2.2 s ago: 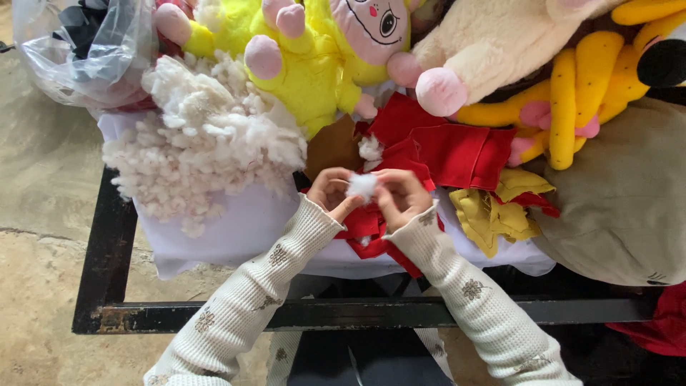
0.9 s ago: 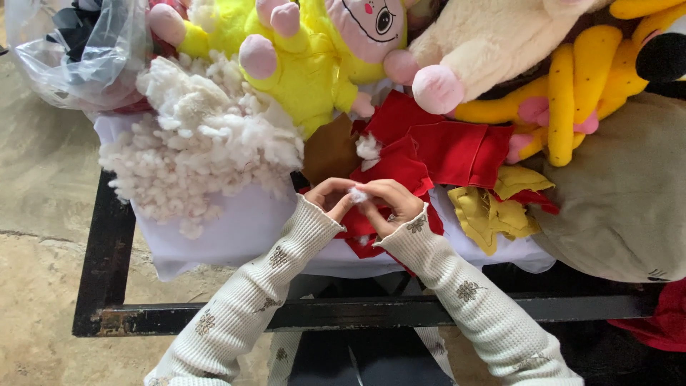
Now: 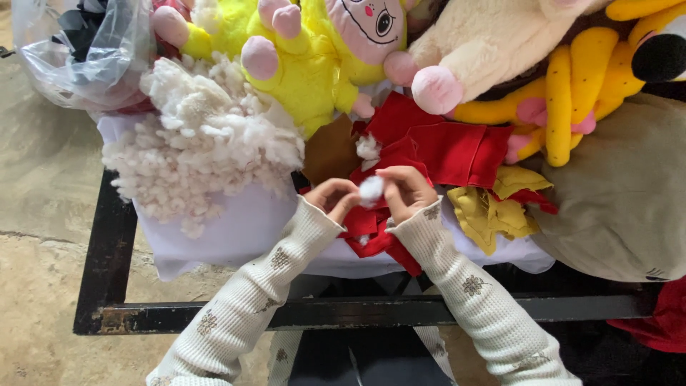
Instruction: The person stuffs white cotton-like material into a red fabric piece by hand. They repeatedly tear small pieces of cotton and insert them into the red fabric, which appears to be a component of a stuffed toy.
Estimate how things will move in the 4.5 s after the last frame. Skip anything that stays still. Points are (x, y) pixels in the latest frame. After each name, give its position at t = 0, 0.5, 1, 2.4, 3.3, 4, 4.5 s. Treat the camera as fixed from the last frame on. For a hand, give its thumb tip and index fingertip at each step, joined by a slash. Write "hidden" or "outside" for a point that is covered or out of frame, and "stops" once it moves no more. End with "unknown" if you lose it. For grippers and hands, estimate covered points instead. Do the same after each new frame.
small white cotton tuft: (371, 190) (369, 200) (380, 199) (370, 196) (362, 196) (355, 198) (362, 198)
left hand: (359, 194)/(360, 187) (362, 198)/(363, 191) (374, 214)/(374, 208) (363, 207)/(359, 196) (363, 199)/(361, 192) (358, 199)/(356, 191) (364, 204)/(363, 199)
right hand: (387, 180)/(380, 171) (368, 205)/(366, 195) (392, 187)/(391, 176) (386, 186)/(382, 173) (375, 195)/(371, 185) (361, 205)/(359, 186) (374, 189)/(373, 184)

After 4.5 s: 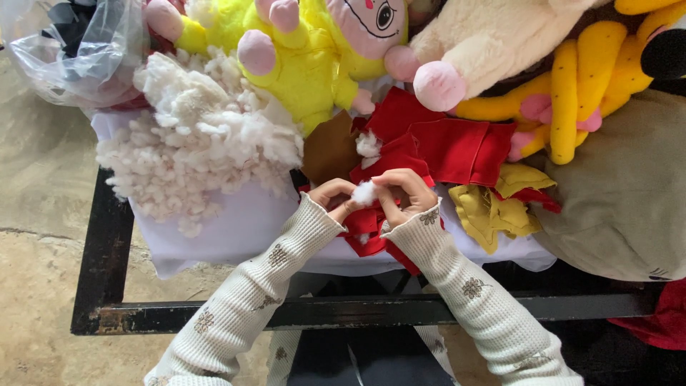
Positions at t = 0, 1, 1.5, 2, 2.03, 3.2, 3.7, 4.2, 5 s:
left hand: (366, 200)/(365, 195) (358, 191)/(361, 184) (358, 190)/(353, 172) (364, 193)/(363, 188) (364, 194)/(363, 189) (371, 213)/(369, 205) (357, 193)/(351, 165) (362, 197)/(364, 190) (357, 186)/(364, 177)
right hand: (377, 184)/(376, 179) (368, 193)/(366, 183) (374, 182)/(377, 174) (373, 195)/(372, 184) (378, 191)/(377, 180) (382, 183)/(380, 172) (353, 210)/(352, 184) (379, 187)/(381, 180) (365, 195)/(362, 175)

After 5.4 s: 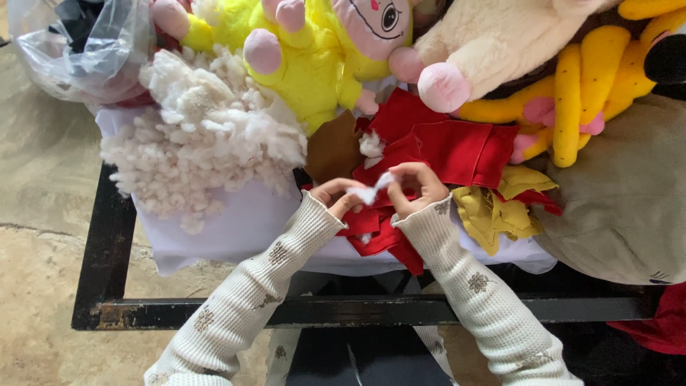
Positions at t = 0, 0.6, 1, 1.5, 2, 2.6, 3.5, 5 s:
small white cotton tuft: (371, 191) (362, 202) (368, 190) (379, 190) (369, 189) (371, 190) (365, 188) (361, 183)
left hand: (361, 192)/(367, 187) (353, 188)/(345, 181) (359, 193)/(357, 187) (369, 206)/(367, 202) (369, 197)/(368, 181) (362, 195)/(364, 193) (362, 193)/(362, 187) (362, 190)/(355, 161)
right hand: (393, 180)/(391, 169) (358, 200)/(357, 187) (367, 189)/(367, 183) (391, 176)/(388, 169) (366, 189)/(370, 176) (374, 184)/(377, 181) (378, 191)/(374, 178) (374, 187)/(376, 181)

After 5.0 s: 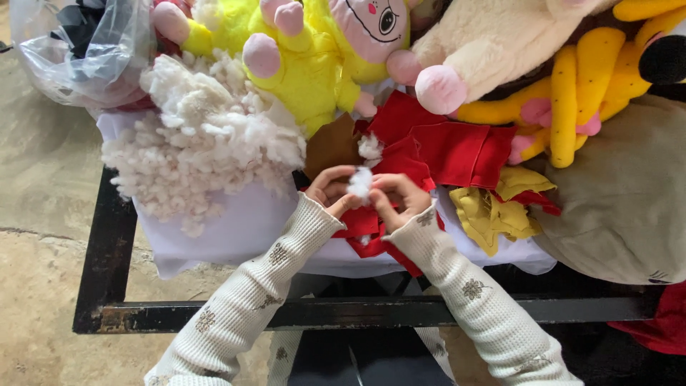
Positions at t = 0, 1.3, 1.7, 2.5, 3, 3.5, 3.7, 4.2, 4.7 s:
left hand: (362, 192)/(355, 164) (354, 192)/(347, 171) (361, 198)/(360, 189) (352, 189)/(359, 191) (354, 194)/(354, 181) (358, 196)/(357, 184) (338, 183)/(326, 169) (351, 192)/(354, 187) (355, 193)/(359, 189)
right hand: (373, 190)/(375, 184) (362, 200)/(364, 171) (365, 194)/(366, 191) (378, 193)/(392, 184) (367, 197)/(357, 187) (379, 186)/(378, 176) (353, 208)/(348, 196) (358, 202)/(366, 177) (383, 184)/(390, 180)

